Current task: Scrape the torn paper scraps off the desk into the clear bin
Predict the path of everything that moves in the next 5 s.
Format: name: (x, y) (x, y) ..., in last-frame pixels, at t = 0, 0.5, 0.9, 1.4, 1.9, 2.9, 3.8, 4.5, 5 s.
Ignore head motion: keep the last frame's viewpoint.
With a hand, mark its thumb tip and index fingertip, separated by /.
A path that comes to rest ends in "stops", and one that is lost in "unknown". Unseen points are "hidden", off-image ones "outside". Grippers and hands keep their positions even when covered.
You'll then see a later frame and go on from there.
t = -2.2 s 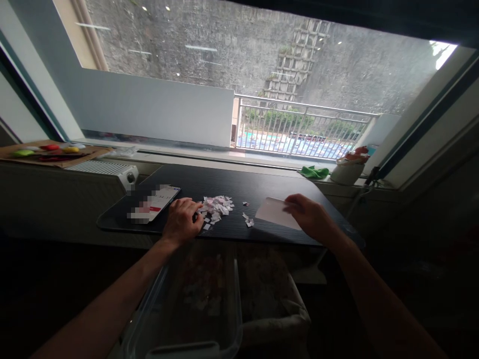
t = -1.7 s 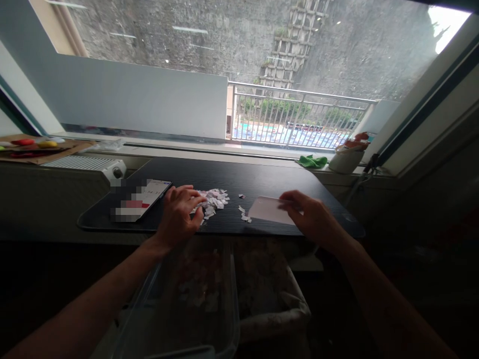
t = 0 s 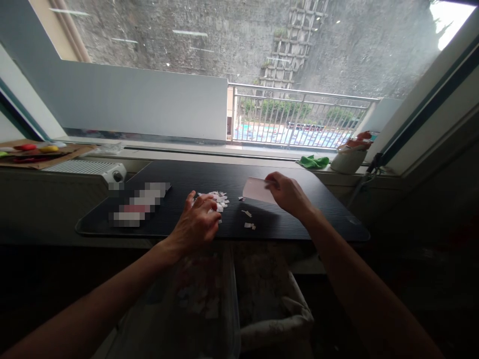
translucent white plastic scraper: (260, 190) (269, 199) (271, 202) (264, 191) (265, 201) (268, 204) (265, 216) (255, 208) (244, 212)
left hand: (217, 220)/(221, 221) (221, 214)/(228, 212) (223, 215)/(231, 213) (224, 216)/(233, 212) (225, 221)/(235, 218) (196, 206)/(201, 198) (193, 205)/(195, 199) stops
right hand: (272, 187)/(265, 184) (274, 191)/(269, 189) (274, 192)/(268, 190) (269, 185)/(264, 181) (275, 198)/(268, 193) (274, 197)/(270, 194) (268, 208)/(260, 203) (263, 197)/(255, 192) (248, 205)/(239, 200)

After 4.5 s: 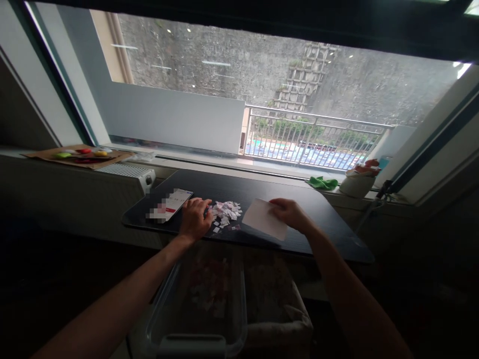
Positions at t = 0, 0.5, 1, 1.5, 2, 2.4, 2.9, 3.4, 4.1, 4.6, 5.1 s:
translucent white plastic scraper: (266, 219) (255, 222) (254, 227) (246, 230) (243, 221) (278, 222) (276, 229) (274, 225) (279, 228) (252, 209) (264, 213)
right hand: (273, 210)/(266, 205) (259, 216)/(252, 211) (258, 219)/(249, 214) (253, 218)/(246, 214) (252, 214)/(243, 208) (285, 213)/(278, 208) (279, 221)/(272, 216) (277, 218)/(270, 212) (282, 219)/(274, 214) (260, 204)/(252, 199) (269, 206)/(258, 201)

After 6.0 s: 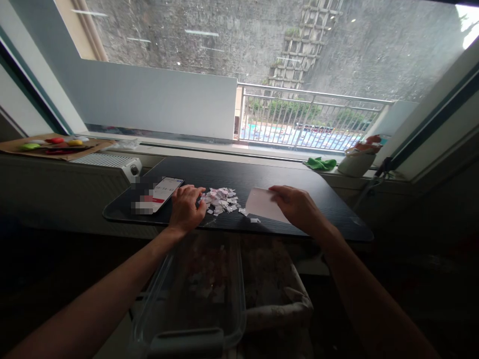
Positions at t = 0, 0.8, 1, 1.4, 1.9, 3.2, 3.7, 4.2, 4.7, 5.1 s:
translucent white plastic scraper: (267, 204) (282, 211) (281, 207) (281, 208) (265, 207) (277, 207) (277, 218) (266, 203) (266, 209) (264, 212)
left hand: (202, 200)/(205, 192) (246, 215)/(249, 214) (244, 214)/(247, 214) (237, 215)/(240, 213) (235, 216)/(239, 214) (243, 230)/(247, 222) (243, 230)/(247, 222) (231, 217)/(237, 213) (225, 221)/(229, 218) (222, 225)/(228, 223)
right hand: (278, 197)/(267, 190) (291, 199)/(282, 193) (289, 197)/(281, 189) (288, 198)/(280, 191) (275, 198)/(265, 192) (282, 201)/(275, 195) (281, 210)/(271, 205) (275, 194)/(267, 189) (274, 198)/(265, 194) (272, 202)/(263, 197)

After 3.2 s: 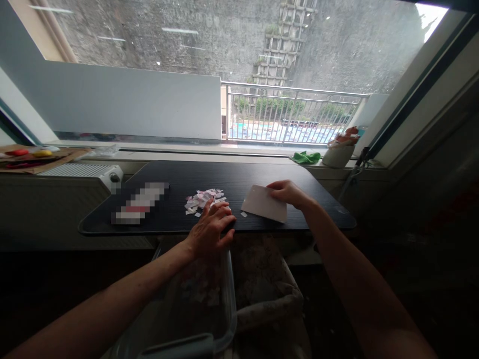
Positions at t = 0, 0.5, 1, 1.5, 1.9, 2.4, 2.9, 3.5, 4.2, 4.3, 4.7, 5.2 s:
translucent white plastic scraper: (265, 203) (266, 215) (254, 201) (254, 207) (252, 210) (240, 221) (229, 207) (262, 211) (258, 211) (262, 209) (239, 205) (240, 203)
left hand: (232, 230)/(236, 222) (233, 230)/(236, 222) (220, 218)/(225, 213) (213, 222)/(218, 220) (211, 227)/(217, 224) (185, 204)/(190, 201) stops
right hand: (270, 197)/(262, 192) (269, 206)/(259, 202) (262, 191)/(253, 186) (261, 195)/(252, 192) (259, 199)/(251, 195) (245, 211)/(236, 207) (241, 199)/(231, 195) (269, 203)/(259, 200) (261, 200)/(252, 198) (264, 198)/(256, 196) (247, 196)/(238, 192) (245, 194)/(236, 188)

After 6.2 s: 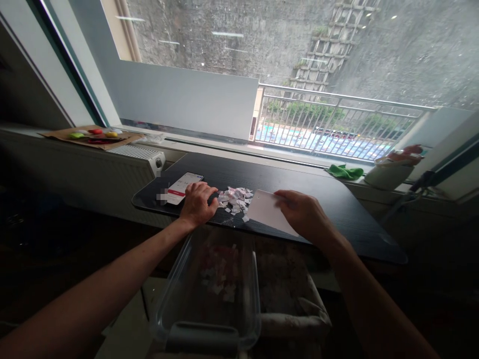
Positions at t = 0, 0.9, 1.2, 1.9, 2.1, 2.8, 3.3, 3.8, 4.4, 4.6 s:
translucent white plastic scraper: (272, 211) (290, 206) (289, 213) (297, 224) (284, 223) (284, 206) (283, 203) (273, 209) stops
left hand: (216, 198)/(218, 193) (216, 198)/(218, 193) (216, 198)/(218, 193) (216, 198)/(218, 193) (216, 199)/(218, 193) (216, 199)/(218, 192) (212, 196)/(218, 193) (229, 208)/(235, 206) (230, 215)/(239, 213) (231, 216)/(239, 217)
right hand: (282, 204)/(272, 196) (297, 197)/(290, 191) (292, 205)/(285, 200) (303, 214)/(293, 209) (291, 212)/(281, 204) (293, 204)/(286, 196) (285, 202)/(284, 203) (273, 212)/(271, 209) (275, 211)/(274, 208) (276, 209)/(275, 208)

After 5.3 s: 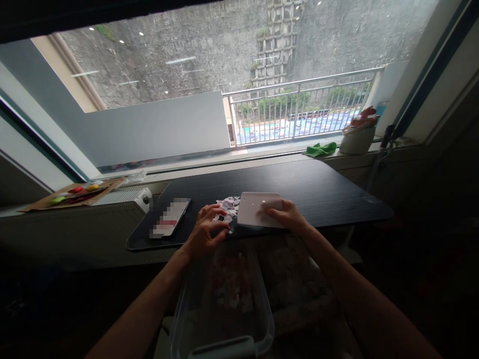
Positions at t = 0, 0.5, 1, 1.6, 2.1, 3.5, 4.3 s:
translucent white plastic scraper: (260, 209) (261, 209) (262, 208) (263, 207) (264, 205) (289, 206) (279, 204)
left hand: (225, 230)/(230, 230) (221, 238)/(232, 237) (220, 234)/(228, 229) (220, 223)/(224, 219) (220, 217)/(222, 212) stops
right hand: (263, 211)/(262, 209) (268, 209)/(263, 208) (270, 209)/(265, 206) (269, 207)/(266, 207) (269, 206)/(266, 205) (299, 204)/(295, 203) (286, 204)/(283, 203)

